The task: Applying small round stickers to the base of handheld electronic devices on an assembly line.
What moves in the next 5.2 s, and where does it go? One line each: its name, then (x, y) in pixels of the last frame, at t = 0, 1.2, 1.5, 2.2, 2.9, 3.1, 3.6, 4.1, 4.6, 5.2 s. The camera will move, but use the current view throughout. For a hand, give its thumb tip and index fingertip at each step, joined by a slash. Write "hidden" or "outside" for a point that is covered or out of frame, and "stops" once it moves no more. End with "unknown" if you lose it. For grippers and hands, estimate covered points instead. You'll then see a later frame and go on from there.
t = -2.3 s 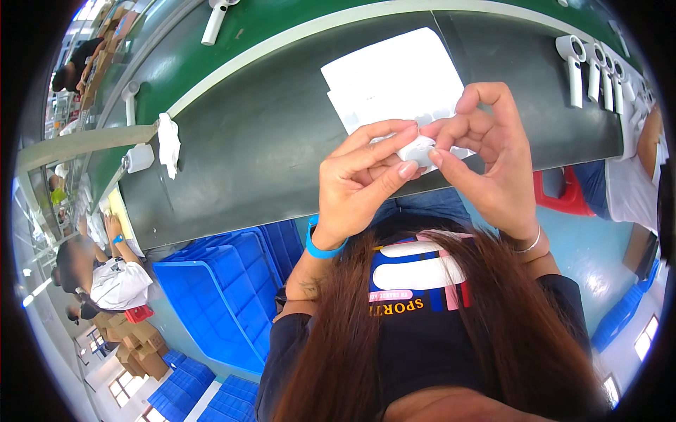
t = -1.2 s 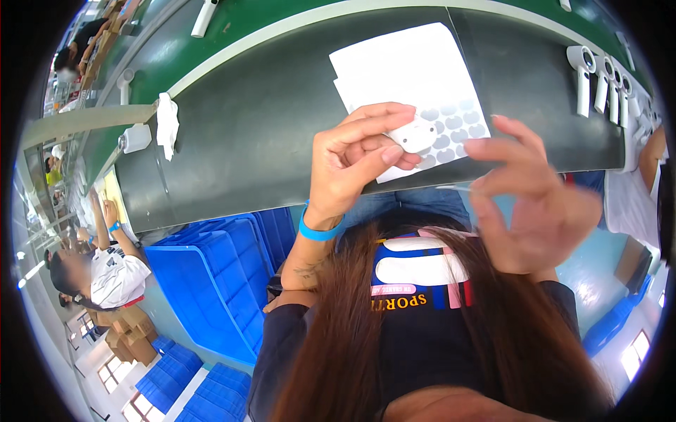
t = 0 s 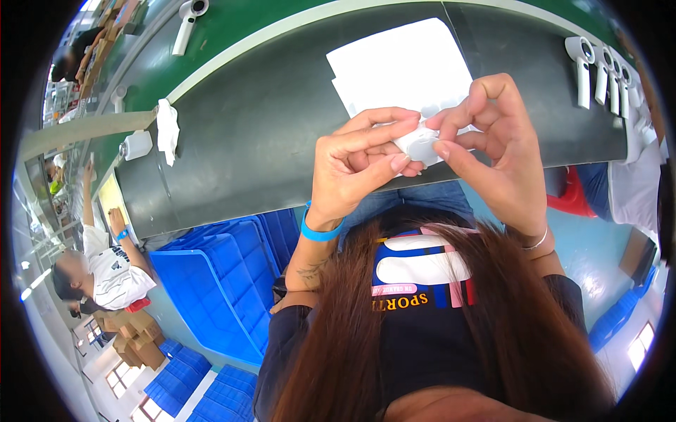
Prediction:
white handheld fan: (419, 145) (428, 147) (429, 151) (374, 148) (293, 52) outside outside stops
white handheld fan: hidden hidden hidden hidden outside outside outside (236, 71) (399, 137) (422, 118)
white handheld fan: hidden hidden hidden hidden outside outside outside (527, 36) (547, 85) (547, 85)
small grey sticker: (421, 149) (422, 151) (423, 154) (384, 142) hidden hidden hidden hidden hidden hidden
left hand: (402, 158)/(414, 122) (403, 162)/(415, 127) (409, 165)/(416, 131) (369, 150)/(376, 121) (329, 95)/(338, 85) (320, 76)/(325, 63) outside (217, 32)/(224, 21) (421, 75)/(432, 84) (444, 67)/(452, 79)
right hand: (441, 145)/(468, 110) (442, 147)/(467, 111) (444, 151)/(466, 115) (438, 115)/(443, 63) (388, 83)/(359, 67) outside outside (522, 74)/(536, 48) (479, 108)/(481, 96) (471, 106)/(474, 99)

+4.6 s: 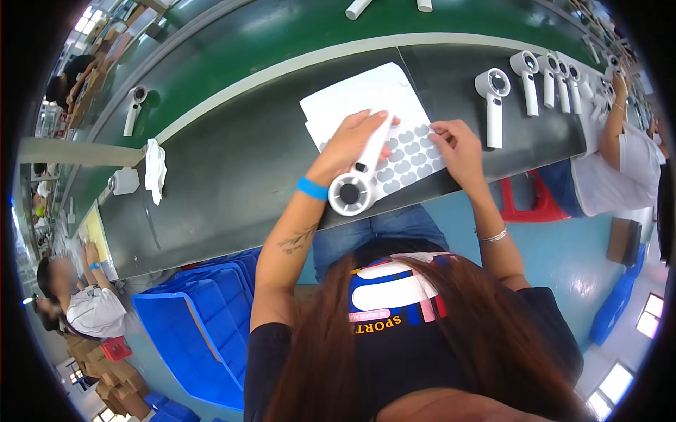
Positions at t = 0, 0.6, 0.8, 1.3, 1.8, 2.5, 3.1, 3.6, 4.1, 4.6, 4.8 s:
white handheld fan: (364, 166) (383, 150) (383, 149) (378, 145) (355, 147) (364, 151) (363, 154) (365, 150) (364, 154) (364, 161) (360, 163)
small grey sticker: hidden (423, 138) (422, 139) (457, 122) (382, 161) (378, 167) (376, 169) (377, 168) (375, 170) (376, 175) (373, 178)
left hand: (380, 113)/(391, 121) (400, 104)/(409, 115) (400, 105)/(409, 115) (392, 96)/(401, 97) (361, 171)/(357, 145) (370, 187)/(367, 146) (367, 186)/(367, 149) (369, 184)/(370, 152) (370, 185)/(369, 154) (369, 191)/(367, 158) (360, 186)/(363, 157)
right hand: (436, 136)/(436, 126) (428, 137)/(430, 129) (429, 137)/(431, 130) (464, 124)/(465, 119) (397, 157)/(413, 124) (391, 160)/(409, 128) (391, 165)/(406, 130) (390, 165)/(408, 132) (389, 166)/(405, 134) stops

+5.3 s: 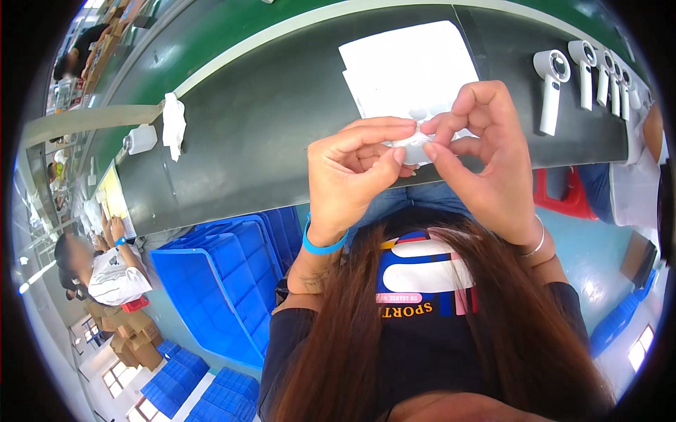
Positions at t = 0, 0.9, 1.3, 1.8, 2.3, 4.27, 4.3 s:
white handheld fan: outside outside outside outside outside (152, 48) (152, 48)
white handheld fan: (413, 147) (362, 129) (334, 106) (174, 5) outside outside outside
white handheld fan: outside outside outside outside outside (235, 24) (237, 34)
small grey sticker: (415, 153) (393, 125) (389, 120) (375, 74) hidden hidden hidden
left hand: (402, 151)/(408, 127) (375, 118)/(385, 102) (405, 120)/(384, 103) (368, 84)/(354, 47) (232, 21)/(218, 19) (210, 21)/(191, 15) (214, 29)/(193, 21)
right hand: (434, 147)/(453, 107) (398, 137)/(376, 98) (394, 126)/(386, 104) (390, 70)/(353, 49) outside (375, 106)/(376, 97) (375, 104)/(377, 95)

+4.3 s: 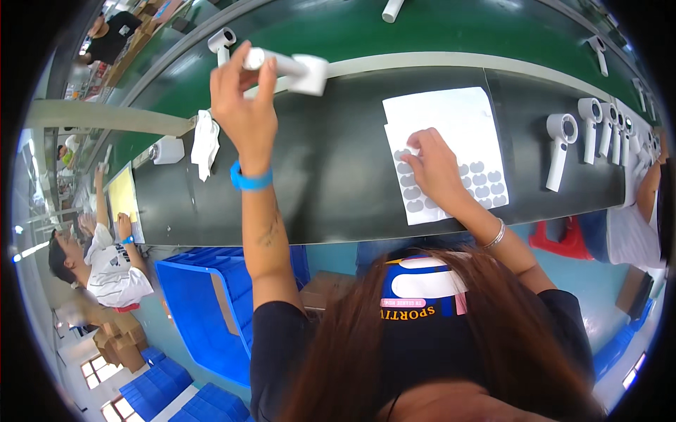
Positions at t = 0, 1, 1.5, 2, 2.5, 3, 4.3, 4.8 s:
white handheld fan: (287, 69) (384, 135) (434, 173) (440, 181) (442, 180) (443, 181) (453, 186) (453, 190)
small grey sticker: (401, 155) (430, 150) (454, 190) (449, 187) (446, 186) (446, 188) (451, 193) (448, 194)
left hand: (272, 61)/(252, 47) (391, 138)/(382, 110) (426, 182)/(430, 154) (434, 196)/(437, 163) (435, 198)/(435, 163) (434, 199)/(437, 166) (437, 201)/(439, 172) (436, 201)/(439, 174)
right hand: (407, 157)/(410, 149) (436, 151)/(438, 144) (468, 189)/(486, 140) (461, 185)/(479, 151) (460, 184)/(478, 153) (459, 184)/(479, 154) (459, 187)/(481, 161) (462, 191)/(481, 161)

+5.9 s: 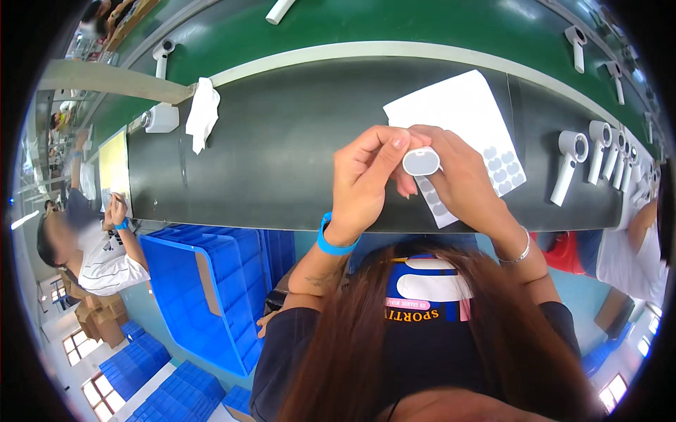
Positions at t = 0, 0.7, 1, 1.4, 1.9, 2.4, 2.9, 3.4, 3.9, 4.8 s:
white handheld fan: (421, 161) (440, 1) outside stops
white handheld fan: (577, 47) (577, 47) (577, 47) (577, 47) (577, 47) (553, 28) (512, 48) (470, 160) (491, 184) (513, 197)
white sheet of grey stickers: (456, 142) (457, 142) (452, 134) (447, 132) (458, 134) (452, 130) stops
small grey sticker: hidden hidden hidden (481, 148) (495, 141) (525, 81) (548, 15) (511, 140) (491, 187) (483, 195)
left hand: (400, 138)/(414, 142) (424, 181)/(410, 131) (430, 164)/(415, 102) (471, 177)/(469, 118) (466, 179)/(465, 118) (469, 178)/(468, 119) (470, 140)/(458, 84) (455, 165)/(459, 129) (452, 184)/(470, 158) (466, 203)/(480, 170)
right hand: (433, 164)/(412, 135) (450, 8)/outside (488, 122)/(489, 116) (483, 149)/(485, 146) (507, 140)/(509, 136) (546, 40)/(568, 42) (536, 65)/(553, 33) (515, 153)/(525, 142) (505, 190)/(516, 160) (496, 197)/(520, 166)

